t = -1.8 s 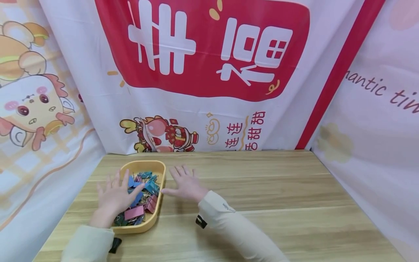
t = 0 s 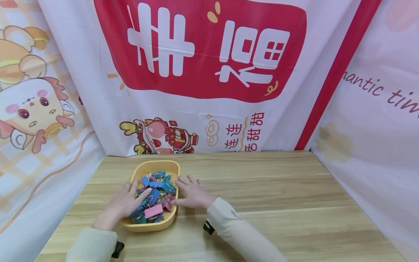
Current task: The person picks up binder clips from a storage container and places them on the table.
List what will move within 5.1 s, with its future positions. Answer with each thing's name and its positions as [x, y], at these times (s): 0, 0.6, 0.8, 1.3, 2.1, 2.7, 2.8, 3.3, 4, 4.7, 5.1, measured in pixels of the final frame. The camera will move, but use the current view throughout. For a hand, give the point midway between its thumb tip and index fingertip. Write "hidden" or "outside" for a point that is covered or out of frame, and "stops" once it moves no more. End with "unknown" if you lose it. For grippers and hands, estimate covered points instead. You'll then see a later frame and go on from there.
yellow plastic container of binder clips: [152, 196] [171, 193] [179, 192] [193, 192] stops
pink binder clip: [154, 211] [154, 211] [154, 211] [154, 211] [154, 211] [154, 211] [154, 211] [196, 205] [199, 200] [207, 189] [211, 181]
left hand: [141, 183] [156, 182] [163, 183] [175, 187] unknown

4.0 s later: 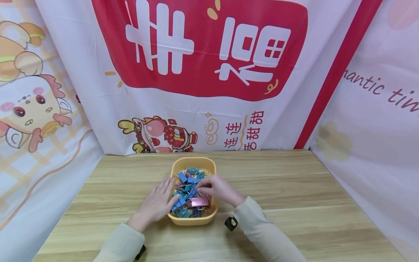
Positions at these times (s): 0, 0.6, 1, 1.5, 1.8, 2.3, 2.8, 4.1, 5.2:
pink binder clip: [200, 202] [207, 189] [210, 181] [221, 170] [225, 170] [227, 174] stops
right hand: [194, 190] [206, 175] [213, 167] [228, 161] [233, 164] [234, 170] [236, 172] [240, 165] [206, 170]

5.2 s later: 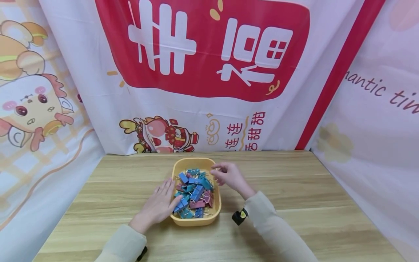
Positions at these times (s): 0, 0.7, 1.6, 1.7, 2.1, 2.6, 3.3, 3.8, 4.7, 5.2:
blue binder clip: [197, 193] [197, 193] [195, 194] [195, 193] [194, 189] [204, 179] [225, 158] [234, 155] [244, 165] [245, 172]
right hand: [207, 170] [196, 191] [194, 192] [195, 190] [200, 183] [210, 172] [231, 152] [239, 148] [248, 159] [249, 165]

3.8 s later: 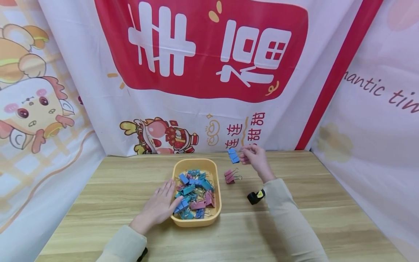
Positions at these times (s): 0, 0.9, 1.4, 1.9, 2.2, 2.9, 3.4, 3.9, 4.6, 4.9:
blue binder clip: [234, 156] [244, 165] [245, 172] [247, 176] stops
right hand: [239, 149] [248, 159] [249, 166] [250, 169] [250, 169] [242, 160] [221, 165] [198, 188] [186, 204] [187, 203]

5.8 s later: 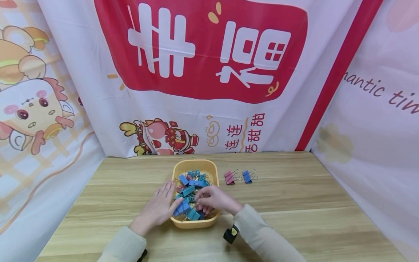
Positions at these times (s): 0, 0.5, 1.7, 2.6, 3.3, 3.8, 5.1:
teal binder clip: [193, 215] [193, 215] [195, 199] [198, 196] [202, 191] [206, 189] [255, 161]
right hand: [193, 201] [193, 202] [203, 189] [203, 187] [204, 182] [207, 181] [262, 156]

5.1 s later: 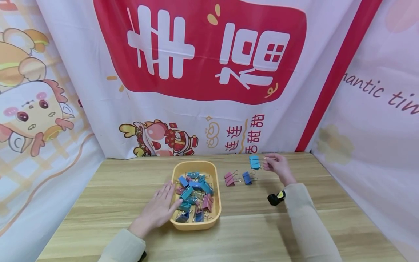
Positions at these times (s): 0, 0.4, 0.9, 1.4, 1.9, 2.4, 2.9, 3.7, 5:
teal binder clip: [255, 162] [262, 170] [262, 176] stops
teal binder clip: [206, 188] [206, 188] [206, 188] [206, 188] [206, 188] [206, 188] [206, 188] [205, 187] [212, 178]
right hand: [262, 157] [268, 163] [266, 167] [267, 166] [258, 154] [231, 157] [213, 173] [206, 189] [217, 173]

